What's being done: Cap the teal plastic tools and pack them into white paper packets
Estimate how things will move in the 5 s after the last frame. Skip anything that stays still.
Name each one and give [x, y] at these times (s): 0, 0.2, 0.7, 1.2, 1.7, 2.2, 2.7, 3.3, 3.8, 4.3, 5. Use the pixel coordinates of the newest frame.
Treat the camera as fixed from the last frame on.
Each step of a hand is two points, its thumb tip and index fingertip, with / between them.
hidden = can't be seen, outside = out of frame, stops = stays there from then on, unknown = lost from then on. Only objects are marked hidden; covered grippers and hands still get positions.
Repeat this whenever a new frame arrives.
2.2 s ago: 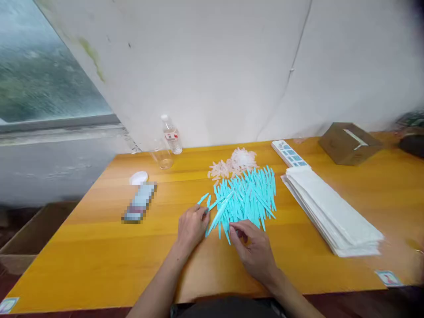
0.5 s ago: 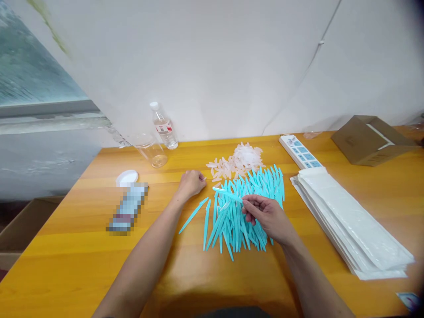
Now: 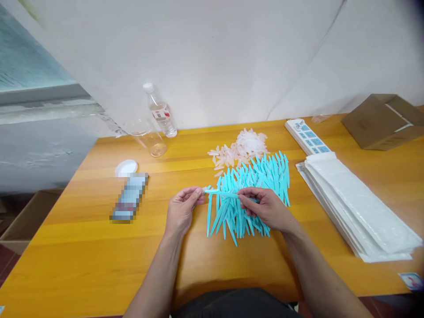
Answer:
teal plastic tool: [225, 193] [226, 195] [233, 200] [234, 196] [178, 200] [176, 194] stops
teal plastic tool: hidden hidden hidden hidden hidden hidden hidden [215, 199] [213, 202] [208, 199] [227, 207]
teal plastic tool: [205, 190] [205, 190] [205, 190] [205, 190] [205, 190] [201, 197] [219, 200] hidden hidden hidden hidden
teal plastic tool: [209, 215] [209, 215] [209, 215] [209, 215] [209, 215] [209, 215] [226, 218] hidden hidden hidden hidden
translucent pink cap: [203, 190] [205, 192] [216, 199] [217, 196] [172, 182] [175, 180] stops
translucent pink cap: hidden hidden hidden hidden hidden hidden hidden [213, 177] [201, 187] [183, 191] [208, 197]
left hand: [200, 191]/[198, 189] [202, 192]/[202, 191] [213, 198]/[213, 196] [204, 193]/[204, 189] [182, 193]/[177, 203] [195, 206]/[196, 203] [218, 209]/[220, 210] [212, 178]/[211, 181] [205, 189]/[205, 187] [185, 192]/[186, 192] [202, 194]/[201, 193]
right hand: [239, 197]/[236, 200] [240, 197]/[238, 199] [239, 200]/[235, 202] [248, 196]/[246, 200] [201, 237]/[201, 230] [218, 242]/[215, 249] [233, 237]/[231, 244] [218, 218]/[220, 221] [217, 214]/[219, 214] [213, 211]/[212, 213] [239, 217]/[241, 226]

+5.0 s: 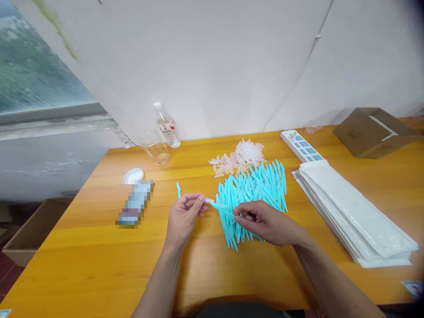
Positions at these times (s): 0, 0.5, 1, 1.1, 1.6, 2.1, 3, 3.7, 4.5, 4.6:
teal plastic tool: [225, 209] [229, 213] [227, 215] [228, 215] [229, 219] [205, 205] [181, 199] [186, 192] stops
teal plastic tool: hidden hidden hidden hidden hidden hidden [210, 217] [207, 229] [239, 207] [239, 207]
translucent pink cap: [209, 201] [206, 205] [210, 211] [208, 209] [212, 214] [197, 193] [184, 185] stops
left hand: [203, 197]/[202, 197] [198, 203]/[197, 202] [204, 209]/[202, 210] [202, 208]/[200, 210] [206, 213]/[204, 214] [186, 203]/[182, 199] [181, 207]/[180, 212] [206, 212]/[204, 219] [216, 188]/[218, 190] [220, 194]/[222, 197]
right hand: [236, 219]/[239, 228] [241, 218]/[245, 226] [240, 216]/[244, 222] [242, 216]/[246, 222] [243, 218]/[249, 225] [211, 207]/[210, 216] [195, 242]/[194, 241] [219, 238]/[221, 237] [243, 212]/[242, 220] [241, 213]/[241, 222]

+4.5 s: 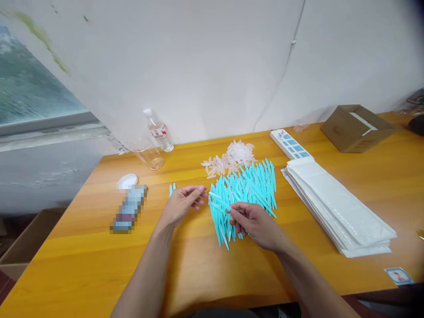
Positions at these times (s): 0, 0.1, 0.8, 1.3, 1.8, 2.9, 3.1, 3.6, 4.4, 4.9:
teal plastic tool: [224, 206] [224, 206] [234, 199] [213, 214] [205, 229] [177, 186] [173, 198] stops
teal plastic tool: hidden hidden hidden hidden hidden hidden [223, 214] [224, 212] [212, 220] [213, 218]
translucent pink cap: hidden hidden [209, 176] [202, 205] [205, 211] [181, 189] [178, 186] stops
translucent pink cap: hidden hidden hidden hidden hidden hidden [208, 171] [208, 182] [190, 203] [189, 218]
left hand: [204, 189]/[207, 191] [208, 195]/[211, 198] [210, 178]/[211, 180] [195, 208]/[199, 211] [200, 215]/[203, 216] [195, 186]/[194, 185] [210, 174]/[210, 170] [208, 183]/[208, 184] [187, 207]/[189, 198] [190, 223]/[192, 216]
right hand: [229, 211]/[229, 218] [227, 212]/[228, 221] [241, 204]/[244, 214] [229, 212]/[230, 222] [216, 222]/[218, 229] [215, 238]/[214, 245] [227, 222]/[227, 220] [230, 217]/[234, 218] [231, 231]/[234, 237] [231, 227]/[235, 234]

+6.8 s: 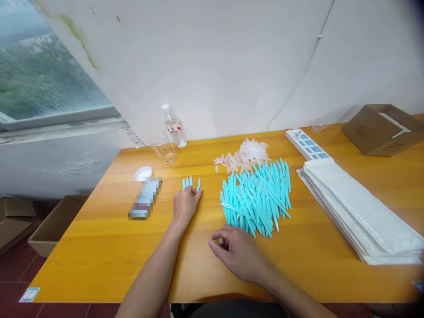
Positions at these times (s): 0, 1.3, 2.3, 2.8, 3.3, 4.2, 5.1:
teal plastic tool: hidden [238, 222] [238, 212] [235, 225] [230, 227] [199, 181] hidden
teal plastic tool: hidden hidden hidden hidden hidden [253, 215] [239, 209]
translucent pink cap: hidden [223, 211] [218, 203] [219, 217] [221, 223] [199, 178] hidden
left hand: [201, 190]/[197, 195] [225, 211]/[223, 218] [214, 201]/[210, 202] [213, 214]/[210, 215] [219, 220]/[216, 219] [200, 191]/[199, 192] [218, 164]/[218, 161]
right hand: [212, 241]/[213, 249] [239, 229]/[245, 246] [244, 222]/[246, 235] [244, 233]/[252, 245] [237, 230]/[241, 244] [250, 215]/[251, 215] [249, 216]/[251, 221]

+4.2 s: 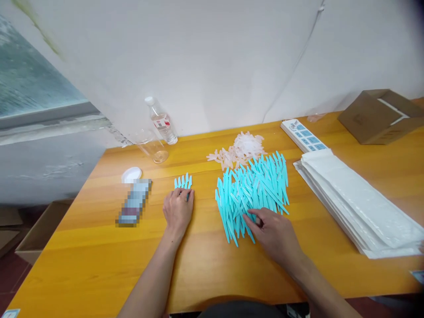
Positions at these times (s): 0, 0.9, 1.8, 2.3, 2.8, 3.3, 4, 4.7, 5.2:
teal plastic tool: [190, 183] hidden [184, 195] stops
teal plastic tool: [250, 215] [235, 211] [228, 213] [230, 213] [229, 216] [218, 215] [197, 193] [190, 189] [187, 189]
translucent pink cap: hidden [212, 158] [205, 206] [207, 210] [216, 215] [205, 212] [194, 179] stops
left hand: [193, 193]/[193, 193] [212, 161]/[212, 158] [203, 209]/[206, 198] [201, 217]/[200, 212] [209, 222]/[213, 223] [204, 219]/[200, 206] [194, 217]/[194, 215] [192, 213]/[192, 198] [192, 214]/[187, 198]
right hand: [247, 216]/[249, 214] [246, 219]/[249, 224] [239, 212]/[239, 216] [241, 212]/[242, 216] [240, 215]/[240, 218] [227, 218]/[229, 220] [197, 193]/[199, 197] [219, 226]/[219, 230] [223, 232]/[223, 236]

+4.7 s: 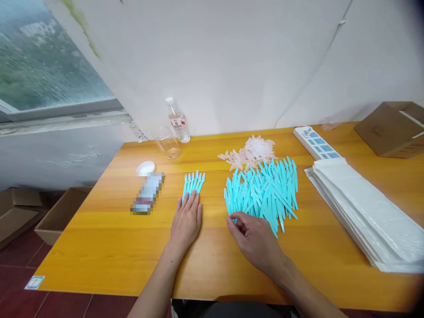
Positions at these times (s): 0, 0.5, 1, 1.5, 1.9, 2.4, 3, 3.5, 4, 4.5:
teal plastic tool: hidden hidden [232, 199] [250, 205] [264, 201] [250, 204] [239, 217] [239, 220] [213, 212] [204, 197]
translucent pink cap: hidden hidden hidden hidden [228, 159] [226, 190] [215, 214] [222, 218] [204, 201] [205, 182]
left hand: [201, 207]/[202, 193] [201, 209]/[197, 193] [238, 196]/[232, 199] [254, 215]/[254, 224] [227, 162]/[230, 159] [222, 191]/[223, 190] [213, 217]/[214, 213] [219, 220]/[219, 217] [222, 228]/[224, 224] [203, 201]/[203, 205]
right hand: [228, 220]/[227, 224] [232, 225]/[231, 231] [247, 224]/[247, 229] [251, 193]/[241, 198] [260, 201]/[257, 213] [254, 205]/[254, 217] [243, 219]/[243, 228] [241, 222]/[243, 232] [220, 219]/[211, 228] [208, 248]/[207, 231]

